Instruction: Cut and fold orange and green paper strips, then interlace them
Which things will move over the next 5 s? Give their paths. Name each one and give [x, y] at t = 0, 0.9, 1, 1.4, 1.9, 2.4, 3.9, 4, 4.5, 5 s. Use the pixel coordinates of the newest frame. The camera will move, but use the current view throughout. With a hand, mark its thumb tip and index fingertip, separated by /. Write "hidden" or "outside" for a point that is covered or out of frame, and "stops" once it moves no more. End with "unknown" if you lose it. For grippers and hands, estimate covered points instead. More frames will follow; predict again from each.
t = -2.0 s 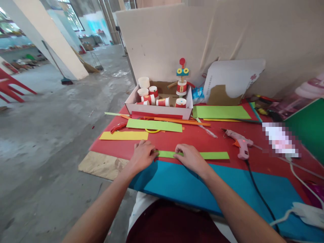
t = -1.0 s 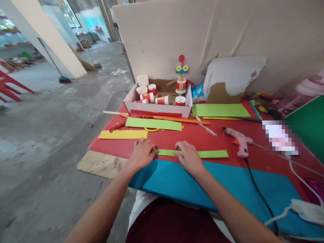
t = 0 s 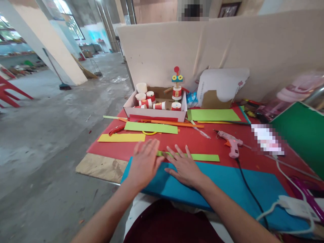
narrow green paper strip: [184, 156] [184, 156] [184, 157] [184, 157] [184, 157] [185, 157] [182, 150] stops
left hand: [163, 156]/[160, 146] [174, 176]/[164, 156] [164, 170]/[157, 153] [179, 175]/[171, 156] [166, 163]/[160, 150] [187, 176]/[179, 155] [154, 158]/[155, 147] stops
right hand: [165, 169]/[162, 152] [168, 172]/[168, 153] [168, 172]/[168, 153] [169, 172]/[168, 155] [195, 177]/[194, 158] [199, 174]/[195, 158] [205, 165]/[208, 150] [200, 164]/[207, 147] [156, 165]/[160, 148] [199, 167]/[202, 151]

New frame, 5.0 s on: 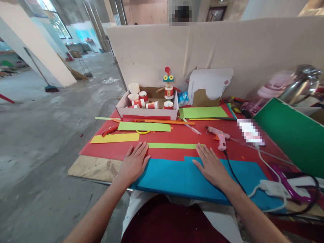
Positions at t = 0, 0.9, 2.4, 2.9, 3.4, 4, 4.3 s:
red utility knife: [111, 130] [111, 130] [135, 145] [134, 146] [131, 141] [134, 144] [133, 145]
left hand: [148, 155]/[149, 145] [144, 153]/[146, 143] [132, 146]/[136, 141] [131, 147]/[138, 142] [129, 143]/[133, 137] [131, 145]/[137, 141] [132, 145]/[138, 141]
right hand: [191, 160]/[194, 146] [163, 158]/[166, 142] [153, 157]/[155, 142] [151, 155]/[153, 141] unknown

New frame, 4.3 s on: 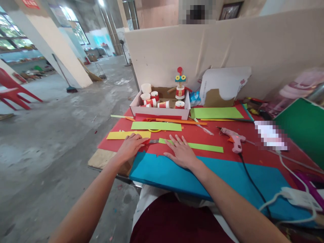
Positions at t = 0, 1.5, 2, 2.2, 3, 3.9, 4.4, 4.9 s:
narrow green paper strip: [191, 145] [188, 144] [189, 144] [188, 144] [187, 145] [187, 145] [187, 145] [185, 145]
red utility knife: [146, 142] [148, 143] [150, 144] [149, 146] [152, 146] [157, 147] [158, 147] [161, 147]
left hand: [144, 142]/[149, 139] [145, 144]/[150, 140] [146, 145]/[152, 141] [146, 145]/[152, 141] [148, 147]/[154, 142] [153, 148]/[159, 143] [154, 148]/[160, 143] [156, 149]/[162, 144]

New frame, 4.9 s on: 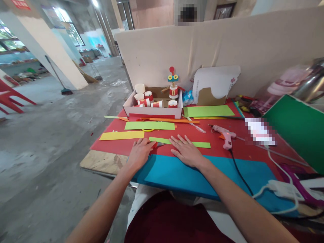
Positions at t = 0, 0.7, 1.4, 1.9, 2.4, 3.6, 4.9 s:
narrow green paper strip: [177, 143] [174, 143] [173, 143] [173, 143] [174, 143] [170, 143] [173, 140]
red utility knife: [153, 146] [149, 145] [151, 145] [155, 144] [156, 146] [162, 147] [167, 144]
left hand: [149, 148]/[155, 143] [144, 147]/[151, 142] [147, 145]/[153, 141] [151, 146]/[157, 141] [154, 146]/[160, 142] [157, 147]/[163, 143] [163, 146]/[168, 142]

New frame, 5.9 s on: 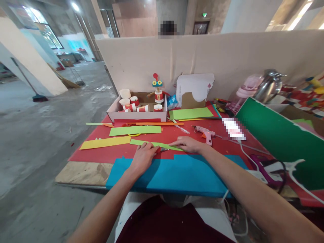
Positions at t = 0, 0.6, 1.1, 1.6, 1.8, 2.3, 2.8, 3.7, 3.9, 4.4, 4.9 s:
red utility knife: [157, 150] [155, 148] [156, 150] [156, 151] [155, 151] [154, 152] [158, 153] [165, 155] [165, 156] [168, 157] [106, 133]
left hand: [154, 152]/[158, 147] [151, 148]/[157, 145] [151, 150]/[157, 147] [152, 151]/[157, 146] [152, 151]/[157, 147] [151, 152]/[157, 148] [154, 153]/[160, 149] [161, 156]/[166, 151] [162, 156]/[166, 152] [166, 158]/[170, 154] [105, 135]/[107, 129]
right hand: [175, 146]/[168, 145] [179, 149]/[175, 147] [178, 152]/[168, 146] [174, 144]/[165, 144] [173, 147]/[166, 147] [176, 147]/[167, 147] [176, 147]/[166, 146] [176, 148]/[167, 147] [175, 148]/[167, 147] [175, 148]/[166, 146] [165, 153]/[162, 142]

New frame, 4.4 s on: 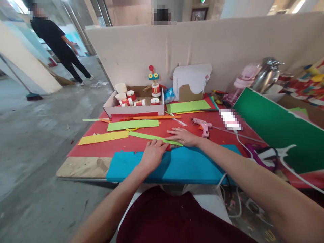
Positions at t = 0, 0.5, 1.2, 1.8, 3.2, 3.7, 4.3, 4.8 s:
narrow green paper strip: [157, 138] [154, 137] [161, 139] [166, 130] [161, 130] stops
red utility knife: [166, 148] [103, 127] [100, 131] stops
left hand: [164, 150]/[168, 146] [103, 130]/[105, 124] [150, 142]/[152, 140] [151, 133]/[153, 134] [155, 144]/[155, 148] stops
right hand: [173, 140]/[164, 139] [163, 145]/[160, 135] [172, 139]/[168, 135] [167, 139]/[163, 136] [166, 143]/[164, 145] [171, 145]/[170, 148] [170, 141]/[171, 146] [170, 141]/[174, 146]

